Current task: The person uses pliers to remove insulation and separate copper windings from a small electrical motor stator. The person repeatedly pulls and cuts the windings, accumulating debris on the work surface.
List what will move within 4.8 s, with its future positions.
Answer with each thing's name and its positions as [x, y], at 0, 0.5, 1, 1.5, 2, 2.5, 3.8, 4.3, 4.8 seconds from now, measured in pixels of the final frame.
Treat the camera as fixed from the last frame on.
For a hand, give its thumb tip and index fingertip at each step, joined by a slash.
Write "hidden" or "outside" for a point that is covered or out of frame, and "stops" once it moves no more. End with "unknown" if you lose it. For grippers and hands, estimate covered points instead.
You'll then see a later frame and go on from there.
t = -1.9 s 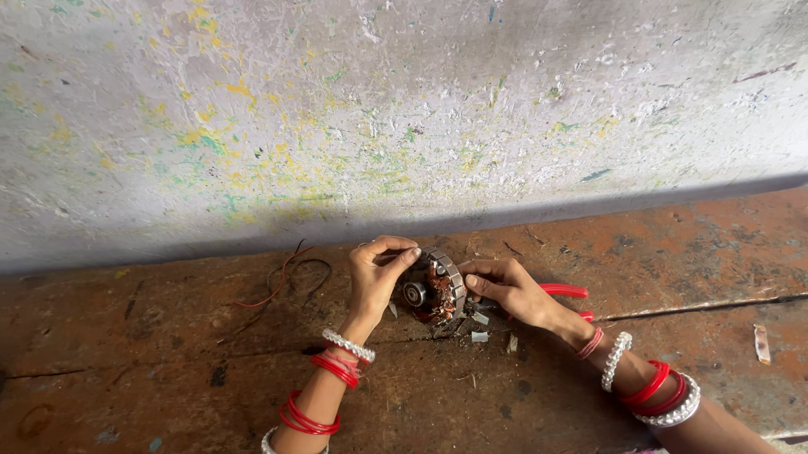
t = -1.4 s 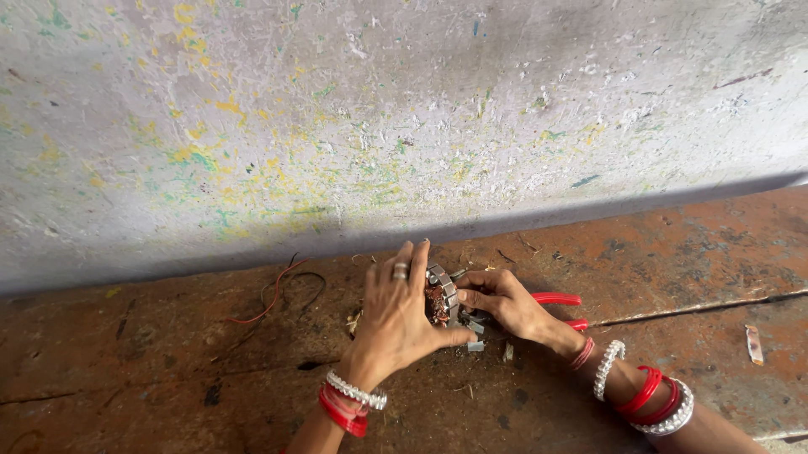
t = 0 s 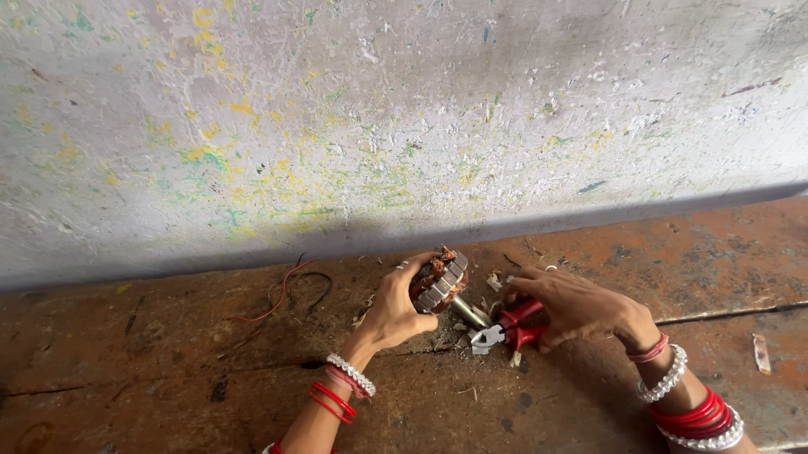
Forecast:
small motor stator with copper windings and shaft: [441, 280] [442, 276] [440, 279] [423, 260] [432, 299] [428, 297] [431, 297] [434, 302] [440, 307]
red-handled cutting pliers: [515, 327] [529, 270] [514, 258] [515, 254] [507, 260] [499, 267] [498, 273] [505, 284] [507, 282]
left hand: [435, 321]/[439, 257] [462, 321]/[429, 247] [450, 305]/[437, 254] [424, 278]/[413, 249] [429, 281]/[431, 264] [432, 286]/[428, 263] [438, 284]/[430, 264] [441, 292]/[438, 269] [442, 298]/[440, 273]
right hand: [540, 347]/[496, 299] [542, 286]/[521, 272] [530, 266]/[511, 240] [527, 264]/[512, 220] [523, 271]/[509, 225] [514, 281]/[501, 232] [506, 269]/[508, 244] [513, 290]/[509, 267] [546, 282]/[522, 282]

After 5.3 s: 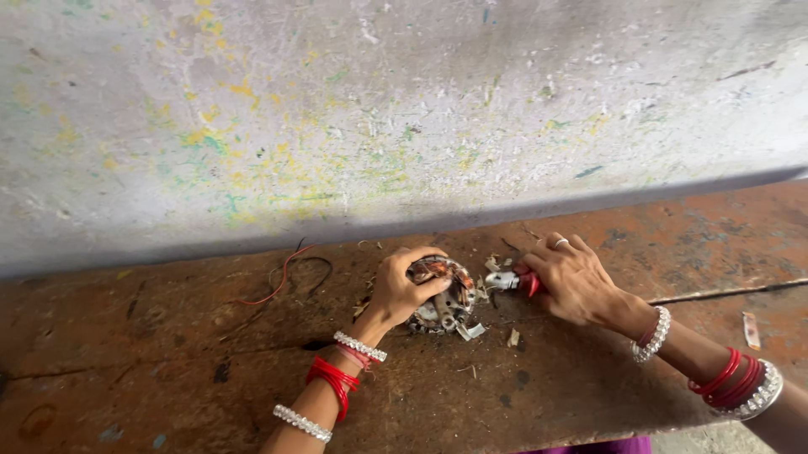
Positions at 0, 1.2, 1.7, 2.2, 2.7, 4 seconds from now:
red-handled cutting pliers: [525, 281] [521, 266] [502, 270] stops
left hand: [444, 284]/[441, 264] [431, 275]/[428, 255] [431, 271]/[429, 264] [435, 271]/[430, 256] [433, 266]/[425, 246] [429, 277]/[426, 255]
right hand: [545, 286]/[523, 263] [544, 277]/[524, 244] [537, 291]/[509, 234] [535, 295]/[508, 234] stops

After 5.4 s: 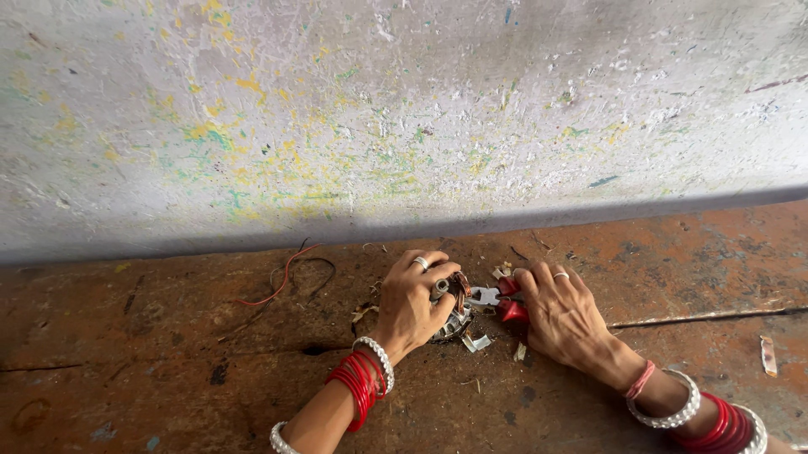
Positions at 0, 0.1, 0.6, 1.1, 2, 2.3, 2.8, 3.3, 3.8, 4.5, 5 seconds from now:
small motor stator with copper windings and shaft: [449, 304] [451, 307] [446, 301] [450, 303] [448, 304] [450, 298] [452, 299] [452, 307] [456, 305] [433, 301] [425, 287]
red-handled cutting pliers: [510, 299] [512, 306] [508, 332] [510, 354] [529, 337] [541, 306] [550, 316] [550, 316] [550, 316] [538, 267] [529, 257]
left hand: [447, 290]/[450, 271] [449, 292]/[454, 272] [442, 272]/[436, 267] [444, 283]/[449, 271] [441, 280]/[455, 267] [439, 274]/[448, 261] [447, 277]/[450, 264] [455, 286]/[454, 267] [450, 285]/[452, 264] [423, 281]/[429, 262] [410, 269]/[418, 247]
right hand: [527, 313]/[520, 270] [530, 322]/[520, 281] [536, 353]/[517, 325] [537, 397]/[510, 357] [543, 337]/[539, 330] [558, 313]/[555, 288] [494, 294]/[479, 277] [474, 310]/[463, 306] [518, 324]/[496, 262] [544, 275]/[543, 273] [516, 273]/[506, 272]

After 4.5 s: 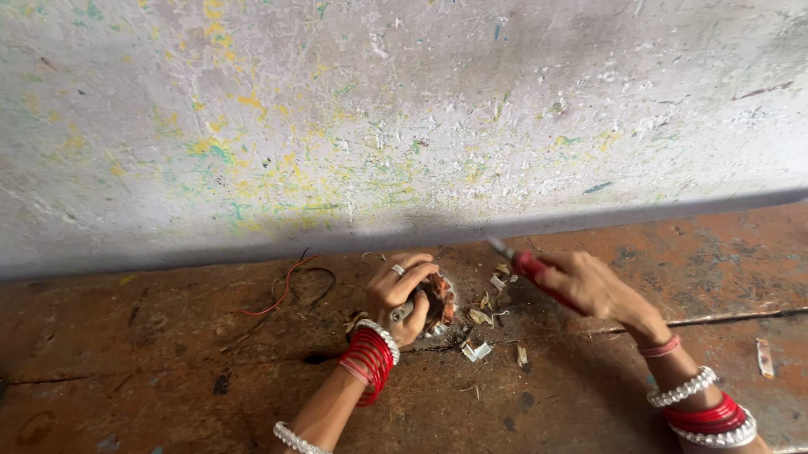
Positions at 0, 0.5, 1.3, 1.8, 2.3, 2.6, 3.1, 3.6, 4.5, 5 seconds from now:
small motor stator with copper windings and shaft: [433, 304] [425, 290] [427, 290] [425, 289] [430, 288] [433, 293] [439, 292] [437, 294] [427, 288] [427, 285]
red-handled cutting pliers: [529, 266] [521, 257] [485, 273] [481, 275] [487, 275] [489, 278] [496, 283] [496, 292] [549, 259] [541, 275]
left hand: [423, 284]/[428, 266] [410, 272]/[418, 251] [413, 273]/[425, 255] [413, 270]/[422, 253] [417, 270]/[429, 255] [422, 277]/[434, 262] [429, 276]/[441, 261] [426, 278]/[440, 262] [416, 274]/[433, 257] [415, 269]/[425, 251]
right hand: [541, 278]/[540, 277] [514, 276]/[504, 275] [531, 289]/[499, 241] [525, 286]/[495, 244] [527, 285]/[492, 241] [525, 287]/[491, 247] [526, 281]/[504, 248] [521, 299]/[514, 282] [546, 261]/[533, 273] [525, 278]/[518, 271]

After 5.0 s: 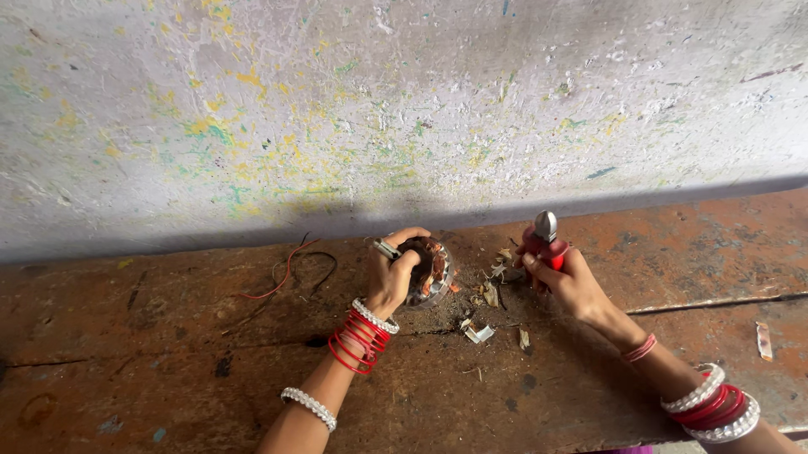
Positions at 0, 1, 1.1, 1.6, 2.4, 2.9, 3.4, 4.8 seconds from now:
red-handled cutting pliers: [545, 251] [509, 250] [498, 258] [492, 258] [503, 263] [507, 264] [501, 278] [476, 341]
right hand: [525, 262]/[518, 255] [525, 249]/[517, 236] [519, 250]/[517, 240] [510, 244]/[505, 231] [520, 268]/[510, 244] [532, 277]/[523, 245] [522, 286]/[516, 261] [511, 369]/[472, 359]

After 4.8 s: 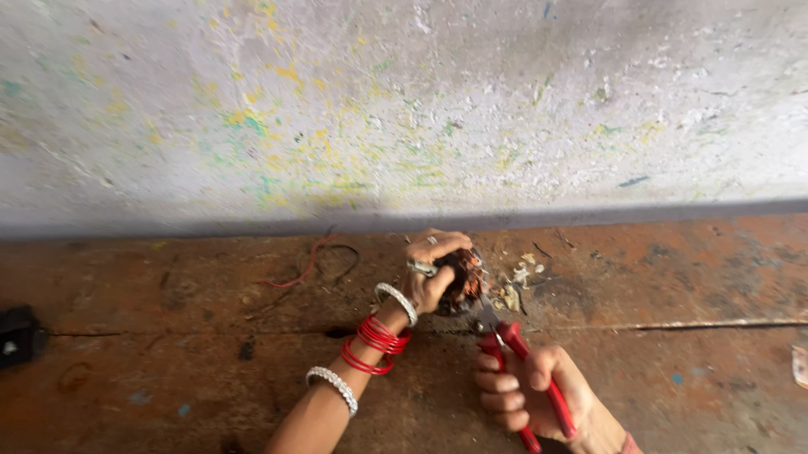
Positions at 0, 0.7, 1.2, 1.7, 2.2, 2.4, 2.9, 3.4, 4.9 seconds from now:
small motor stator with copper windings and shaft: [460, 280] [462, 270] [470, 273] [467, 272] [470, 272] [469, 273] [471, 282] [473, 289] [453, 278]
red-handled cutting pliers: [504, 344] [560, 285] [541, 276] [538, 278] [533, 270] [531, 272] [537, 301] [534, 331] [593, 305]
left hand: [451, 266]/[468, 244] [456, 251]/[453, 239] [456, 259]/[458, 239] [456, 257]/[456, 238] [459, 260]/[453, 237] [455, 261]/[455, 237] [460, 264]/[464, 244] [464, 275]/[480, 254] [447, 257]/[467, 244]
right hand: [540, 376]/[499, 363] [571, 305]/[575, 277] [554, 300]/[554, 252] [549, 302]/[551, 250] [539, 292]/[554, 247] [538, 283]/[553, 259] [567, 333]/[535, 301] [585, 367]/[535, 357] [509, 290]/[501, 286]

